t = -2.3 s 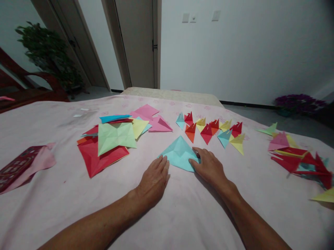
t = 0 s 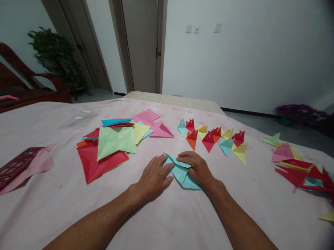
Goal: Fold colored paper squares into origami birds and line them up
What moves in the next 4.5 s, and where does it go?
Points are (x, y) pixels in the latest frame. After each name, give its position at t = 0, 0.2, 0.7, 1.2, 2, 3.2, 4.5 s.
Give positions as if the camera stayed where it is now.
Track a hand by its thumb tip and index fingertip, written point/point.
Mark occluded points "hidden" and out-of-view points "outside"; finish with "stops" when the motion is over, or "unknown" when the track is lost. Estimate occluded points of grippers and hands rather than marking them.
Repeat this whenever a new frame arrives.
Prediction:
light blue origami paper: (182, 172) (181, 172) (181, 173) (182, 175) (182, 176) (184, 176) (176, 165)
left hand: (171, 177)/(175, 166) (171, 176)/(175, 164) (169, 173)/(170, 164) (171, 169)/(172, 158) (170, 170)/(175, 159) (181, 204)/(190, 188) (162, 161)/(161, 148)
right hand: (191, 170)/(176, 160) (191, 172)/(175, 162) (192, 174)/(175, 166) (193, 174)/(176, 167) (192, 174)/(178, 171) (199, 179)/(192, 171) (188, 164)/(191, 149)

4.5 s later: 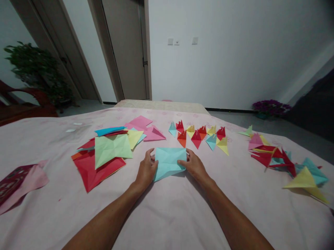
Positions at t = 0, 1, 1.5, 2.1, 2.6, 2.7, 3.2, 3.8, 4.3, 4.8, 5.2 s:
left hand: (156, 161)/(155, 149) (158, 161)/(160, 159) (159, 161)/(161, 159) (164, 165)/(167, 156) (165, 167)/(168, 159) (165, 167)/(168, 159) (161, 159)/(163, 154) (160, 156)/(164, 151) (159, 159)/(165, 153) stops
right hand: (180, 161)/(181, 147) (183, 158)/(187, 144) (182, 158)/(187, 145) (182, 159)/(182, 156) unknown

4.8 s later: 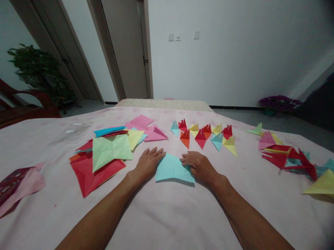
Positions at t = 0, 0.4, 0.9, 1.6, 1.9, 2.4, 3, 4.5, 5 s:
light blue origami paper: (174, 169) (168, 169) (178, 161) (177, 161) (177, 160) (180, 158) (180, 154) stops
left hand: (157, 160)/(167, 154) (158, 160)/(166, 154) (160, 159)/(167, 153) (163, 159)/(167, 153) (163, 158)/(166, 153) (165, 156)/(168, 153) (165, 156)/(167, 154) (167, 154)/(168, 155) (169, 157)/(169, 156)
right hand: (193, 167)/(182, 166) (174, 183)/(169, 167) (197, 162)/(187, 163) (183, 167)/(176, 166) (187, 167)/(179, 166) (194, 163)/(187, 161) (192, 159)/(189, 159) (186, 160)/(186, 159) (186, 156)/(193, 162)

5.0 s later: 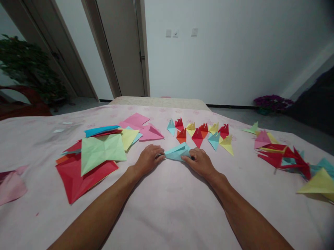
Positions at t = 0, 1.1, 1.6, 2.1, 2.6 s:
left hand: (165, 157)/(165, 156) (162, 154)/(162, 156) (164, 155)/(165, 153) (165, 159)/(172, 154) (174, 173)/(177, 157)
right hand: (182, 156)/(189, 163) (190, 161)/(193, 162) (184, 155)/(190, 162) (189, 157)/(193, 162) (190, 156)/(191, 154)

